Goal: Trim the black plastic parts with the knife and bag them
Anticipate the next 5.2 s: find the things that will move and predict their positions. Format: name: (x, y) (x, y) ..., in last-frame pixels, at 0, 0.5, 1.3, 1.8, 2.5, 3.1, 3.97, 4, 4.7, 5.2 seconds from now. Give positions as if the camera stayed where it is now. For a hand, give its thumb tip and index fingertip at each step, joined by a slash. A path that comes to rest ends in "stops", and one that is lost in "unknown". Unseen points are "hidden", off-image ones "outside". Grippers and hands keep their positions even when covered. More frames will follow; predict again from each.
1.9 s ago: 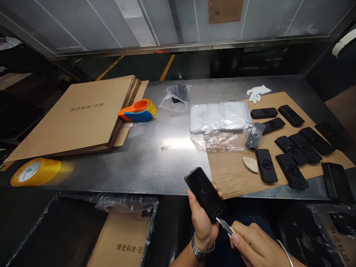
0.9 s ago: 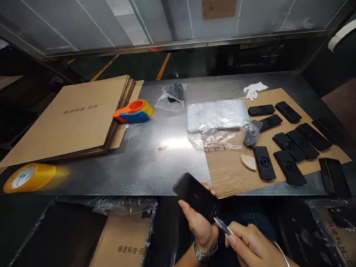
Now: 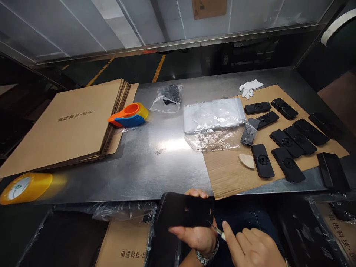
black plastic housing: (188, 211) (191, 207) (197, 203) (199, 203) (201, 202) (204, 197) (219, 198) (219, 198) (239, 222) (242, 230)
utility knife: (227, 239) (233, 235) (248, 222) (250, 222) (249, 222) (252, 245) (243, 233) (245, 228) (247, 205) (254, 197)
left hand: (168, 232)/(195, 198) (174, 222)/(196, 194) (180, 203)/(202, 193) (183, 205)/(205, 193) (186, 198)/(208, 192) (191, 194)/(214, 191) (207, 188)/(225, 193) (209, 188)/(226, 193) (230, 199)/(246, 215) (234, 204)/(254, 232)
right hand: (239, 235)/(225, 225) (240, 232)/(227, 219) (244, 224)/(235, 208) (244, 224)/(236, 208) (244, 221)/(239, 215) (236, 222)/(240, 252) (232, 229)/(228, 234) (232, 227)/(230, 231) (233, 212)/(238, 204) (241, 198)/(238, 201)

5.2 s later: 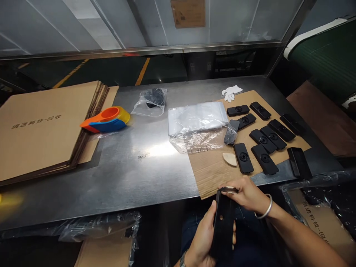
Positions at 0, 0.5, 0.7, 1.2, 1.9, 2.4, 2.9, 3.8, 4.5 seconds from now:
black plastic housing: (224, 222) (222, 223) (219, 216) (215, 210) (219, 218) (213, 210) (221, 223) (225, 225) (228, 227)
utility knife: (234, 191) (240, 177) (233, 197) (227, 201) (241, 190) (247, 218) (238, 215) (239, 210) (239, 207)
left hand: (217, 200)/(234, 222) (214, 199)/(233, 218) (210, 197)/(226, 206) (205, 197)/(218, 197) (213, 196)/(226, 199) (204, 199)/(202, 184) (216, 212)/(211, 194) (220, 215)/(214, 196) (225, 221)/(218, 199)
right hand: (222, 192)/(220, 196) (226, 180)/(226, 185) (224, 199)/(224, 192) (218, 209)/(219, 203) (229, 193)/(225, 189) (250, 228)/(232, 204) (236, 216)/(227, 213) (234, 209)/(226, 207) (235, 208)/(227, 202)

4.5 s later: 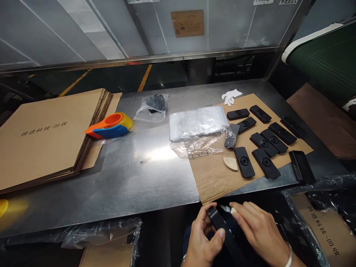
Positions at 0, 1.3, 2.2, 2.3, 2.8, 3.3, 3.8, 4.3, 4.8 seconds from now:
black plastic housing: (227, 236) (190, 186) (186, 186) (186, 186) (186, 186) (190, 187) (200, 195) (199, 202) (154, 233)
utility knife: (239, 214) (226, 174) stops
small clear plastic bag: hidden (205, 143) (210, 139) (210, 140) (205, 147) (179, 171) (190, 177) (202, 185) (188, 198)
left hand: (225, 228)/(218, 205) (194, 164)/(191, 160) (211, 126)/(212, 126) (210, 128)/(213, 129) (203, 144)/(200, 137) (169, 165)/(172, 159) (180, 173)/(184, 167) (193, 184)/(199, 176) (189, 201)/(197, 190)
right hand: (236, 214)/(228, 208) (209, 138)/(207, 134) (210, 132)/(212, 133) (212, 132)/(212, 135) (211, 143)/(209, 145) (202, 173)/(207, 171) (210, 187)/(210, 191) (210, 189)/(212, 193) (200, 188)/(198, 186)

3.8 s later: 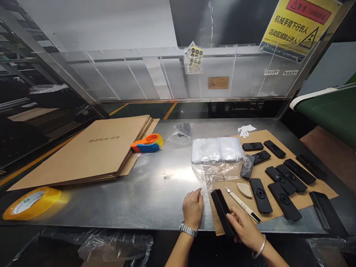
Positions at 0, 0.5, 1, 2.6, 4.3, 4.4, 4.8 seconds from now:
black plastic housing: (223, 212) (223, 218) (198, 227) outside hidden hidden hidden
small clear plastic bag: (207, 200) (218, 210) (207, 219) outside hidden hidden hidden
black plastic housing: (260, 196) (260, 196) (260, 196) hidden (265, 202) (263, 209) (245, 227)
left hand: (199, 194)/(202, 189) (211, 207)/(216, 200) (210, 221)/(216, 212) (108, 258)/(104, 258) unknown
right hand: (226, 213)/(226, 219) (227, 216)/(227, 221) (219, 210)/(216, 209) unknown

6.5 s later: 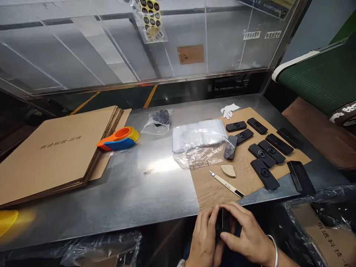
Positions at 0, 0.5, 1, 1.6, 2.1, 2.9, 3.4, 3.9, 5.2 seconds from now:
utility knife: (226, 185) (226, 185) (226, 185) (226, 185) (226, 185) (226, 185) (226, 185) (226, 185) (221, 246)
black plastic housing: (224, 226) (221, 238) (219, 229) (218, 239) (219, 245) (220, 245) (221, 247) (223, 247) (189, 214)
left hand: (220, 235)/(216, 207) (212, 220)/(236, 255) (214, 231)/(227, 223) (217, 250)/(230, 235) outside/(225, 229) (209, 236)/(226, 241) unknown
right hand: (223, 237)/(217, 211) (234, 238)/(213, 214) (226, 213)/(219, 206) (226, 235)/(224, 225) (230, 239)/(221, 229) (226, 226)/(220, 221) (228, 235)/(229, 241) (229, 232)/(225, 232) (219, 245)/(219, 253)

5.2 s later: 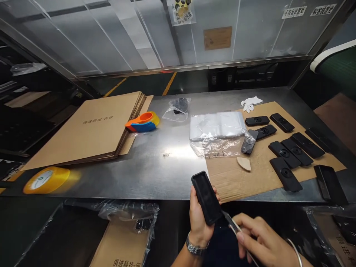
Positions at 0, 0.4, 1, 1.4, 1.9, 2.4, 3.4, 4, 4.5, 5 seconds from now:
utility knife: (239, 233) (233, 240) (233, 240) (232, 239) (227, 235) (228, 236) (243, 222) (245, 228) stops
black plastic housing: (207, 197) (206, 198) (204, 198) (200, 199) (191, 208) (191, 211) (200, 201) (202, 202) (205, 201) (208, 202)
left hand: (196, 185)/(214, 189) (193, 187)/(213, 188) (189, 191)/(212, 190) (183, 199)/(204, 189) (172, 217)/(177, 190) (171, 224)/(173, 194) (185, 193)/(201, 188) (187, 194)/(207, 191) (192, 190)/(212, 192) (196, 188)/(215, 191)
right hand: (237, 231)/(235, 239) (229, 240)/(237, 259) (227, 238)/(234, 257) (229, 239)/(229, 253) (238, 241)/(224, 223) (239, 242)/(224, 225) (244, 227)/(230, 209) (245, 235)/(232, 216) (247, 231)/(234, 216) (248, 230)/(237, 222)

